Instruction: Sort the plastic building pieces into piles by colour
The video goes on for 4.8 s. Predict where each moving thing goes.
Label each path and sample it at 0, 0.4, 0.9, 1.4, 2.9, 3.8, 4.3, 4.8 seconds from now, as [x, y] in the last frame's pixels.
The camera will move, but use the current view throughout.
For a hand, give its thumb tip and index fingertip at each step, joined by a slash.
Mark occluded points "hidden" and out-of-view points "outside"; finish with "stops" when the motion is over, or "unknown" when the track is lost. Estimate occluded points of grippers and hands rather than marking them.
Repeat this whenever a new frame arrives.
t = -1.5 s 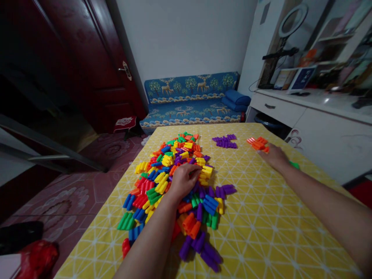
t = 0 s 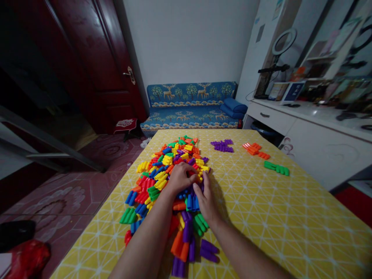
bunch of yellow building pieces: [204, 170] [204, 170] [199, 167] [200, 177] [234, 165] [227, 169] stops
left hand: [195, 175]/[197, 174] [178, 160]/[182, 157] [179, 162]/[184, 158] [180, 163]/[186, 160] [189, 166]/[192, 165] stops
right hand: [195, 184]/[203, 170] [187, 183]/[180, 174] [199, 174]/[197, 160] [196, 178]/[194, 166] [231, 170]/[235, 158] [224, 171]/[223, 165] [226, 171]/[225, 163] [227, 172]/[224, 165]

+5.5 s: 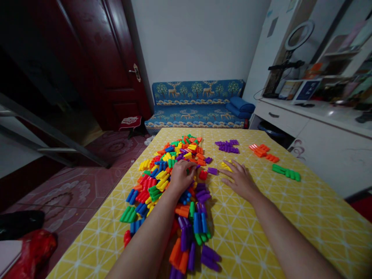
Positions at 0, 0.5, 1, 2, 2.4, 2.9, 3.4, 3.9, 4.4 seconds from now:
bunch of yellow building pieces: [228, 166] [232, 166] [236, 168] stops
red building piece: [203, 175] [203, 175] [203, 175] [211, 177] [257, 169] [256, 156] stops
right hand: [224, 177]/[220, 168] [229, 169]/[227, 160] [207, 184]/[202, 175] [217, 174]/[210, 169] [265, 167]/[264, 163] [250, 164]/[256, 159] [250, 165]/[250, 162] [233, 173]/[232, 166] [242, 173]/[242, 169]

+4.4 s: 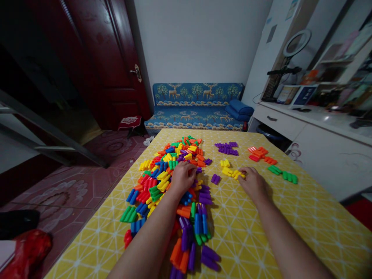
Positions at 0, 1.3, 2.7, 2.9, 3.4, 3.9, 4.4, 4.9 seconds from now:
purple building piece: [216, 179] [208, 181] [212, 174] [211, 175] [210, 175] [209, 178] [243, 153] [235, 151]
bunch of purple building pieces: hidden hidden [198, 179] [199, 179] [201, 177] [213, 183] [217, 186] [217, 186]
left hand: [195, 170]/[198, 170] [196, 172]/[200, 171] [198, 184]/[204, 176] [197, 183]/[204, 179] [197, 175]/[201, 173] [201, 172]/[206, 171] stops
right hand: [241, 175]/[241, 171] [207, 185]/[203, 172] [210, 175]/[208, 168] [210, 175]/[207, 168] [209, 176]/[207, 169] [207, 179]/[203, 174] [242, 153]/[246, 152] [236, 146]/[240, 146]

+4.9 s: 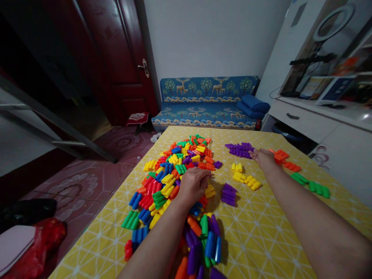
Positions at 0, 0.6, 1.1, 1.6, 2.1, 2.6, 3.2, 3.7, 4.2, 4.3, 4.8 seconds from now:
bunch of purple building pieces: [229, 195] [229, 192] [235, 193] [262, 163] [248, 153] [244, 152] [249, 154] stops
small purple building piece: [217, 164] [217, 164] [217, 164] [217, 164] [217, 164] [217, 164] [216, 166] [216, 167] [229, 148] [227, 148] [221, 150]
right hand: [251, 148]/[255, 148] [223, 195]/[223, 183] [229, 194]/[228, 186] [258, 157]/[261, 158] [245, 146]/[248, 147] [242, 148]/[247, 140] [219, 170]/[214, 164] [216, 173]/[213, 167] [228, 151]/[227, 147] [224, 157]/[222, 148] [214, 174]/[212, 164]

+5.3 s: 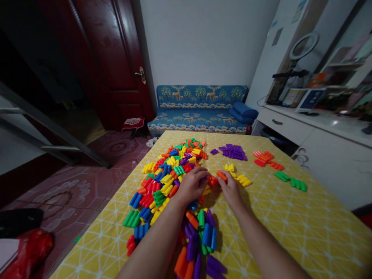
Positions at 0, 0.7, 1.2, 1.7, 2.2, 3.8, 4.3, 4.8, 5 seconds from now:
red building piece: [260, 163] [260, 163] [260, 163] [260, 163] [260, 163] [257, 171] [262, 181] [276, 189] [283, 193]
orange building piece: [221, 176] [211, 177] [208, 176] [208, 176] [238, 165] [266, 159] stops
orange building piece: [213, 181] [213, 181] [215, 185] [215, 186] [215, 190] stops
left hand: [207, 180]/[213, 177] [208, 183]/[213, 173] [205, 177]/[207, 169] [208, 179]/[209, 172] [205, 176]/[208, 174] [206, 178]/[211, 178] stops
right hand: [220, 178]/[218, 174] [213, 179]/[210, 177] [210, 186]/[208, 177] [213, 187]/[208, 173] [235, 169]/[242, 163] [261, 168]/[257, 166] [266, 179]/[264, 178] unknown

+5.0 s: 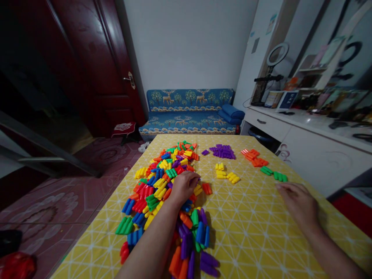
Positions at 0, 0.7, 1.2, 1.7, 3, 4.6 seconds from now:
red building piece: [266, 186] [293, 199] stops
purple building piece: hidden hidden hidden hidden [197, 175] [235, 161]
left hand: [197, 179]/[202, 178] [199, 181]/[203, 180] [203, 191]/[206, 185] [199, 188]/[205, 185] [200, 180]/[202, 168] [209, 186]/[209, 173]
right hand: [278, 186]/[278, 188] [206, 200]/[200, 186] [208, 197]/[203, 187] [207, 197]/[203, 187] [209, 195]/[205, 187] [233, 164]/[234, 161]

